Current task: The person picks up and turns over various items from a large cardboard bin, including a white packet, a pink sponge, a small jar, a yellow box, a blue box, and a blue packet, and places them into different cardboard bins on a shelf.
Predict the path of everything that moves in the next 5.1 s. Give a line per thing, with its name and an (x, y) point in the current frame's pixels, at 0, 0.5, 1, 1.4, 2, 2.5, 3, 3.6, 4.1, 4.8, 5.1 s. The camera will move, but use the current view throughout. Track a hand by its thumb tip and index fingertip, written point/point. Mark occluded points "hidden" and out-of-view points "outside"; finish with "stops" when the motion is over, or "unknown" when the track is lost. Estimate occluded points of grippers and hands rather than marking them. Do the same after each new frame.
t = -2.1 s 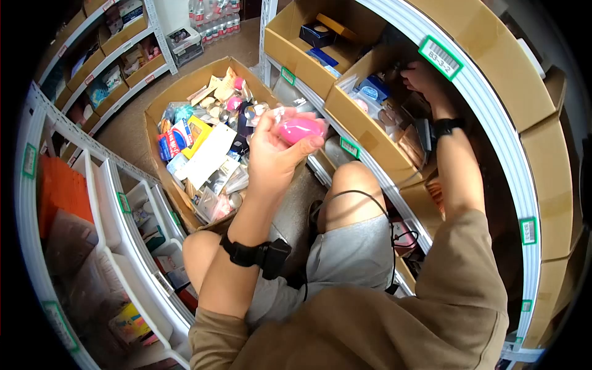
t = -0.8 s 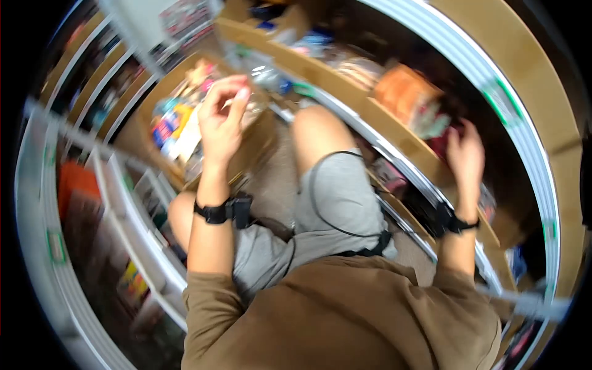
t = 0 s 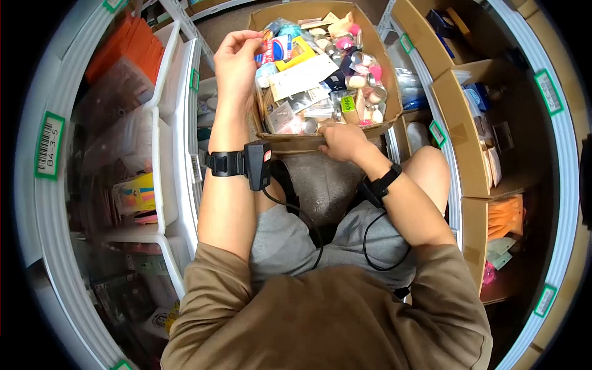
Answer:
large cardboard bin of cosmetics: (322, 76) (326, 84) (325, 105) stops
clear jar with beige sponge: (356, 81) (356, 81) (356, 81) (359, 102) (355, 60) (373, 61) (448, 48) hidden hidden (504, 105) (504, 105)
clear jar with white sponge: (361, 59) (361, 59) (361, 59) (361, 59) (361, 59) (361, 59) (361, 59) (361, 59) (361, 59) (361, 59) (363, 73)
left hand: (259, 36)/(258, 33) (281, 33)/(282, 29) (283, 37)/(285, 34) (312, 47)/(313, 47) (361, 91)/(361, 74) (370, 102)/(374, 74) (377, 88)/(379, 65) (356, 83)/(357, 70) (353, 67)/(351, 57) (279, 33)/(279, 30) (283, 34)/(281, 32)
right hand: (322, 142)/(329, 135) (332, 155)/(334, 157) (330, 196)/(333, 194) (372, 109)/(374, 99) (385, 50)/(368, 58) (403, 50)/(378, 50) (452, 49)/(454, 39) (507, 99)/(507, 101) (505, 102)/(505, 101) (412, 59)/(413, 51) (367, 94)/(361, 76)

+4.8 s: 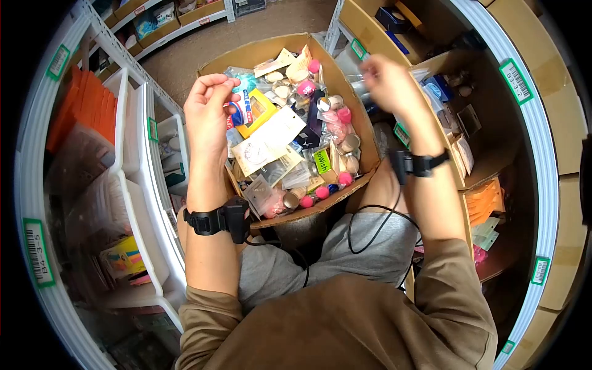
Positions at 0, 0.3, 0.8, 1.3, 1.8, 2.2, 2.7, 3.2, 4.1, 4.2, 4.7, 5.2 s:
clear jar with white sponge: (329, 103) (322, 96) (291, 102) (318, 90) (311, 88) (308, 80) (436, 190) (494, 231) hidden hidden hidden hidden
left hand: (227, 79)/(226, 75) (231, 79)/(229, 76) (293, 98)/(283, 80) (312, 112)/(298, 86) (304, 111)/(292, 82) (283, 81)/(282, 67) (423, 205)/(425, 174) (437, 254)/(451, 235) (417, 231)/(425, 220) (416, 230)/(424, 220) (354, 142)/(358, 123) (213, 84)/(213, 79)
right hand: (370, 75)/(370, 65) (327, 113)/(317, 95) (307, 109)/(285, 84) (333, 88)/(336, 59) (331, 89)/(335, 62) (335, 96)/(346, 74) (454, 220)/(472, 199) (500, 253)/(514, 242) (499, 200)/(503, 193) (500, 198)/(504, 191) (509, 210)/(508, 212) (308, 83)/(316, 70)

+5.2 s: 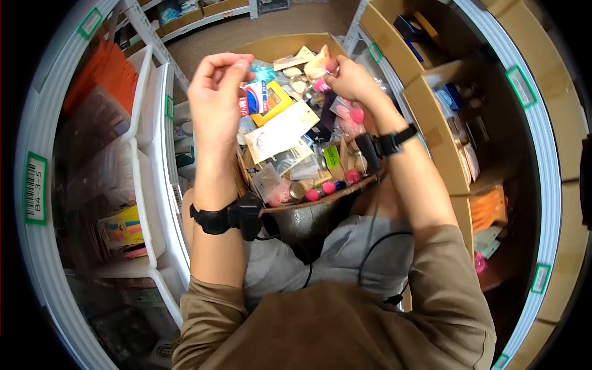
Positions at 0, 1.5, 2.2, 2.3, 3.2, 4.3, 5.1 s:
white-backed puff packet: (293, 60) (322, 69) (470, 121) (482, 138) (470, 159) stops
white-backed puff packet: (316, 64) (316, 64) (316, 64) (316, 64) (316, 64) (313, 54) (346, 52)
left hand: (241, 58)/(242, 55) (304, 71)/(315, 77) (376, 132)/(381, 124) (372, 135)/(379, 127) (346, 116)/(348, 113) (293, 63)/(282, 56) (313, 77)/(310, 78)
right hand: (326, 76)/(334, 65) (362, 41)/(365, 28) (494, 132)/(494, 111) (501, 144)/(503, 126) (434, 118)/(433, 111) (329, 33)/(328, 33) (390, 52)/(346, 42)

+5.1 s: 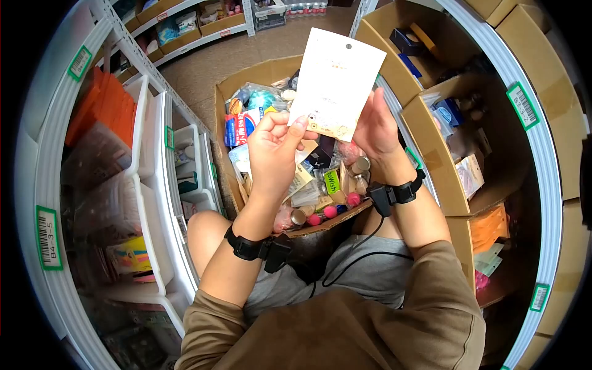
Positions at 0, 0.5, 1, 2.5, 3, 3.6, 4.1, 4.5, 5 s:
white-backed puff packet: (337, 85) (332, 81) (484, 167) (472, 177) (472, 177) (472, 177) (472, 177) (472, 177) hidden
yellow window box with orange and green puffs: hidden hidden hidden (266, 130) (282, 111) (367, 117) (384, 118) (391, 125) (323, 69)
left hand: (303, 117)/(301, 117) (309, 114)/(304, 104) (474, 167)/(469, 161) (200, 78)/(203, 76) (229, 84)/(231, 83) (328, 115)/(329, 111) (343, 122)/(337, 98) (357, 144)/(344, 106) (298, 97)/(285, 79)
right hand: (382, 84)/(337, 73) (374, 85)/(338, 74) (325, 110)/(315, 126) (276, 131)/(291, 125) (296, 99)/(299, 96) (400, 95)/(382, 90) (422, 100)/(394, 91) (425, 101)/(394, 92) (397, 28)/(401, 25)

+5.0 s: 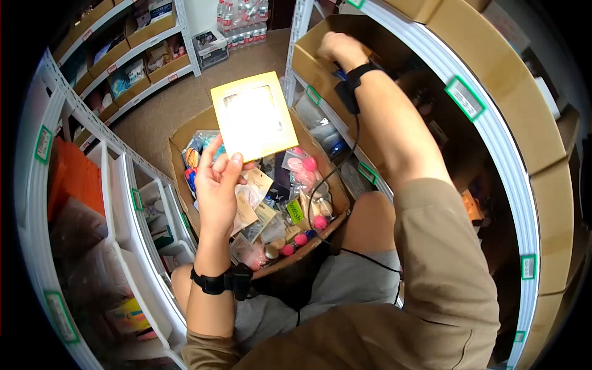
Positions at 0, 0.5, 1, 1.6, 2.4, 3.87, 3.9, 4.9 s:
yellow window box with orange and green puffs: (254, 118) (239, 111) (232, 104) (197, 96) (202, 96) (305, 46) (310, 43) (374, 46)
yellow window box with pale and green puffs: (359, 46) (356, 43) (355, 32) (277, 59) (270, 72) (328, 46) (335, 43) (389, 35)
left hand: (236, 153)/(224, 134) (226, 139)/(222, 128) (221, 135)/(219, 125) (180, 132)/(190, 119) (183, 129)/(196, 119) (196, 135)/(187, 134) (197, 135)/(188, 134) (211, 151)/(207, 146)
right hand: (328, 48)/(332, 43) (361, 52)/(365, 46) (371, 24)/(369, 12) (296, 13)/(294, 14) (286, 21)/(279, 22) (314, 38)/(322, 32) (321, 35)/(327, 32) (380, 49)/(393, 49)

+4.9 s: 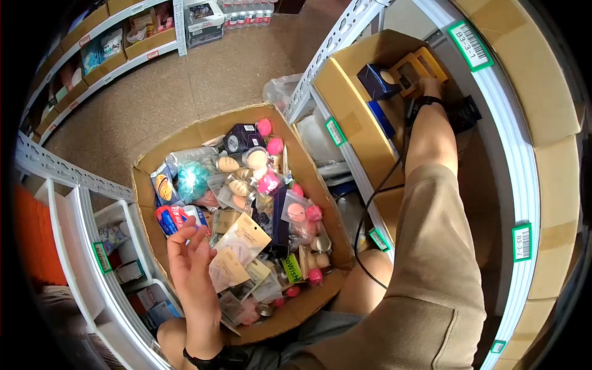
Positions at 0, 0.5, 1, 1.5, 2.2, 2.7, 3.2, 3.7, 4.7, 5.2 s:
navy cube box with round window: (243, 140) (243, 140) (243, 140) (231, 140) (245, 268) (278, 275) (252, 266) (260, 265) (275, 227) (272, 236)
left hand: (201, 241)/(192, 226) (167, 239)/(161, 224) (118, 252)/(118, 237) (102, 243)/(102, 231) (241, 330)/(179, 253) (284, 329)/(229, 294) (246, 304)/(204, 237) (249, 284)/(224, 222) (255, 293)/(220, 240) (270, 291)/(228, 240)
right hand: (414, 78)/(426, 82) (411, 56)/(414, 62) (234, 124)/(243, 113) (225, 148)/(257, 124) (312, 258)/(236, 276) (344, 302)/(301, 237) (288, 290)/(287, 229) (285, 270)/(281, 212) (321, 227)/(283, 200) (320, 215)/(270, 214)

